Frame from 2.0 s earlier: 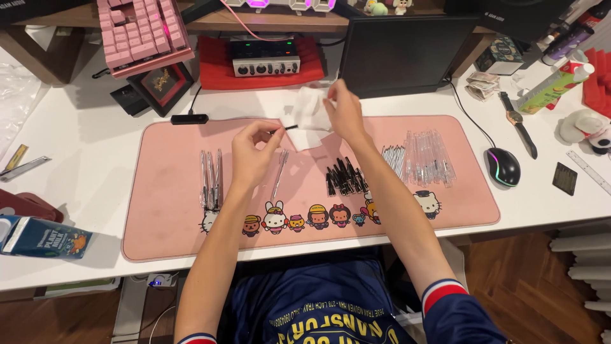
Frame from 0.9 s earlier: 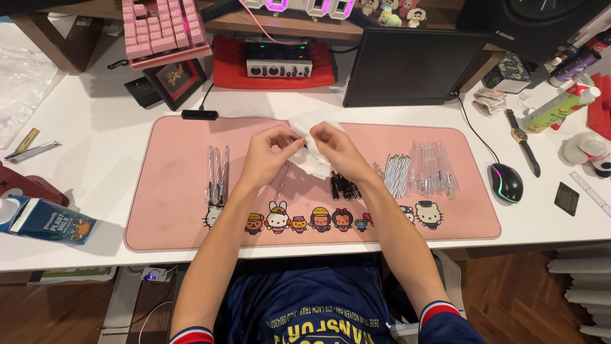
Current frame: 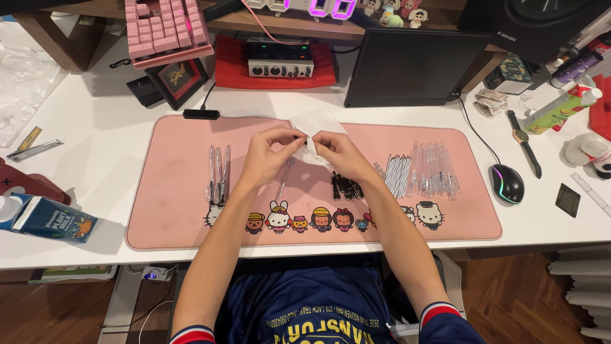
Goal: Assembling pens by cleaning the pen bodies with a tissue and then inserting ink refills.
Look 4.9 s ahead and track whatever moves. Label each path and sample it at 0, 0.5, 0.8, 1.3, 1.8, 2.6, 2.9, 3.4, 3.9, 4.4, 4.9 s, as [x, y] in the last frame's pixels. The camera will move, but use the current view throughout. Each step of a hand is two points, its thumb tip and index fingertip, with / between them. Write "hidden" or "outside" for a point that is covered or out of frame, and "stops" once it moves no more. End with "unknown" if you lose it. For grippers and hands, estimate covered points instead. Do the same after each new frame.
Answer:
crumpled white tissue: [313, 139] [312, 138] [309, 139] [312, 142] [313, 131] [321, 124] [308, 128] stops
small black pen part: [305, 140] [302, 138] [301, 137] [298, 135] [303, 137] [296, 123] [310, 134] [313, 139] [311, 137] [310, 128] [310, 140]
left hand: [307, 141]/[307, 134] [305, 140]/[302, 137] [302, 138]/[299, 138] [306, 143]/[303, 137] [306, 137]/[304, 134] [292, 132]/[294, 125] [307, 141]/[302, 137] [312, 148]/[309, 144] [310, 148]/[311, 146] [304, 141]/[306, 142] [310, 151]/[312, 150]
right hand: [312, 146]/[306, 150] [311, 145]/[308, 147] [311, 145]/[308, 146] [312, 145]/[310, 149] [318, 135]/[316, 136] [334, 124]/[329, 124] [315, 135]/[309, 131] [322, 128]/[318, 130] [319, 131]/[314, 132] [325, 127]/[321, 125] [315, 131]/[313, 130]

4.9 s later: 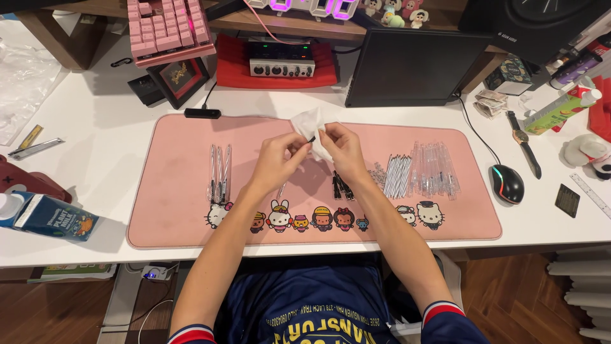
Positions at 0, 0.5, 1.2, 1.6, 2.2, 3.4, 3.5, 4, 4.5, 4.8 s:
crumpled white tissue: [312, 128] [312, 129] [315, 127] [323, 124] [314, 127] [333, 123] [330, 127] [327, 132] [332, 130] [332, 130]
small black pen part: [311, 140] [313, 135] [313, 137] [316, 130] [313, 137] [305, 124] [305, 124] [305, 123] [342, 118] [343, 110]
clear pen barrel with refill: [282, 190] [282, 190] [282, 190] [282, 190] [282, 190] [282, 190] [282, 190] [282, 190] [282, 190] [291, 174]
left hand: [311, 150]/[313, 149] [312, 145]/[312, 149] [313, 145]/[312, 149] [308, 141]/[308, 148] [310, 146]/[307, 151] [297, 135]/[297, 136] [297, 135]/[297, 136] [300, 135]/[301, 138] [308, 148]/[304, 152] [299, 177]/[277, 176]
right hand: [317, 130]/[314, 130] [319, 131]/[314, 132] [319, 129]/[317, 130] [330, 124]/[325, 123] [322, 130]/[318, 130] [346, 118]/[348, 113] [333, 128]/[340, 117] [325, 131]/[324, 118] [339, 119]/[337, 121] [353, 115]/[348, 118]

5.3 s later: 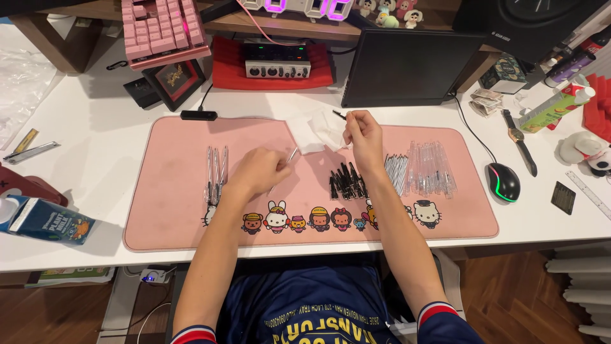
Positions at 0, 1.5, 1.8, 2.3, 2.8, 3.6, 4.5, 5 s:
small black pen part: [340, 116] [331, 122] [330, 125] [323, 130] [320, 132] [318, 126] stops
clear pen barrel with refill: [288, 161] [301, 130] [303, 131] [302, 136] [300, 137] [301, 136] [308, 149] [309, 149]
left hand: [291, 172]/[275, 175] [293, 137]/[289, 137] [294, 138]/[290, 138] [299, 141]/[294, 140] [299, 141]/[294, 140] [301, 143]/[294, 140] [311, 156]/[310, 150] [312, 156]/[311, 150]
right hand: [351, 114]/[347, 118] [345, 117]/[342, 115] [342, 119]/[339, 118] [334, 124]/[333, 121] [332, 124]/[325, 124] [317, 135]/[321, 113] [311, 139]/[326, 112] [312, 139]/[324, 114]

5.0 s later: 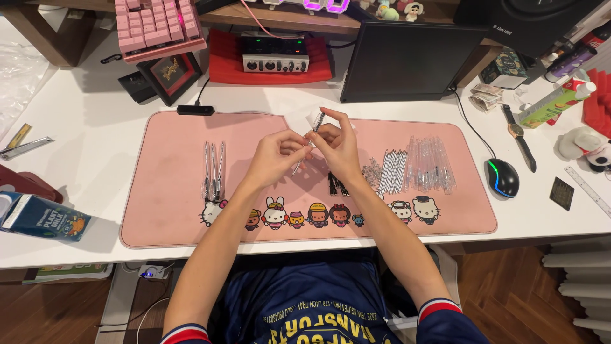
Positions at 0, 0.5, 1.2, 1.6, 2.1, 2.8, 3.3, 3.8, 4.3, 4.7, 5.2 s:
small black pen part: [319, 121] [324, 118] [324, 115] [325, 116] [325, 118] [333, 116] [315, 118] [292, 154] [289, 133] [270, 114] [143, 156]
clear pen barrel with refill: [307, 144] [312, 141] [311, 139] [312, 139] [312, 141] [314, 135] [290, 117] [294, 125] [310, 129] [291, 124] [157, 147]
left hand: [311, 152]/[309, 146] [308, 153]/[310, 146] [307, 151]/[309, 145] [309, 154]/[311, 147] [311, 154]/[310, 146] [309, 151]/[307, 138] [277, 119]/[275, 112] [296, 129]/[301, 130] [302, 139]/[298, 125] [259, 109]/[260, 104] [141, 156]/[141, 159]
right hand: [310, 134]/[322, 109] [320, 128]/[330, 103] [315, 129]/[328, 103] [313, 133]/[329, 107] [317, 129]/[331, 103] [322, 124]/[332, 103] [329, 121]/[326, 118] [297, 162]/[295, 161] [337, 118]/[336, 127] [325, 125]/[323, 132] [335, 121]/[328, 132]

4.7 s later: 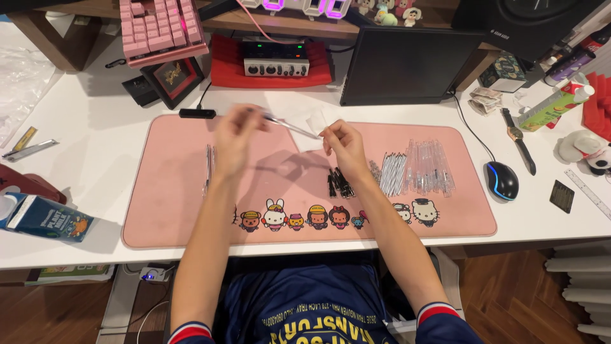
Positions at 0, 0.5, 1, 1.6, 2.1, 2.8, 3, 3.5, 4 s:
small black pen part: [270, 118] [146, 158] [202, 191] [195, 193] stops
clear pen barrel with refill: [291, 127] [159, 150] [205, 175] [199, 174] stops
empty clear pen barrel: hidden hidden hidden hidden [442, 168] [301, 122] [305, 126] [296, 124] [294, 121]
left hand: [260, 112]/[260, 108] [144, 159]/[144, 161] [204, 197]/[194, 191] [293, 164]/[291, 162] [307, 159]/[307, 161] [317, 134]/[323, 138] [317, 139]/[321, 142] [299, 127]/[307, 134] [294, 125]/[305, 131]
right hand: [325, 128]/[323, 135] [334, 124]/[328, 135] [389, 131]/[375, 137] [460, 170]/[462, 166] [451, 175]/[455, 177] [317, 139]/[317, 135] [316, 144]/[318, 137] [350, 153]/[350, 148] [348, 139]/[355, 132]

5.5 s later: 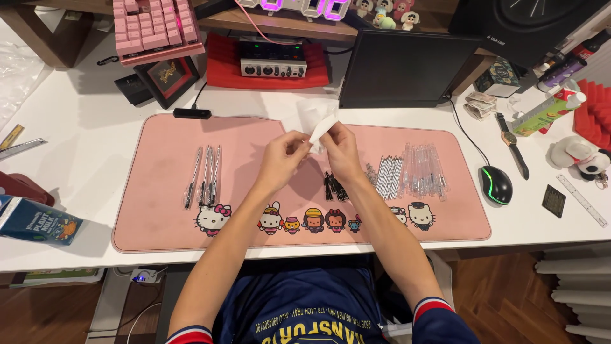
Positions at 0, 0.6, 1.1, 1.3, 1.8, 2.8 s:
crumpled white tissue: [319, 119] [324, 119] [331, 114] [332, 114] [336, 113] [321, 122]
empty clear pen barrel: [309, 145] [312, 146] [319, 140] [320, 139] [322, 140] [305, 139]
left hand: [311, 146]/[313, 144] [308, 138]/[315, 149] [315, 141]/[320, 149] [313, 142]/[317, 150] [318, 144]/[318, 150] [303, 136]/[307, 141]
right hand: [317, 130]/[316, 121] [321, 127]/[319, 117] [334, 124]/[332, 113] [336, 122]/[334, 110] [342, 121]/[340, 109] [317, 133]/[317, 120]

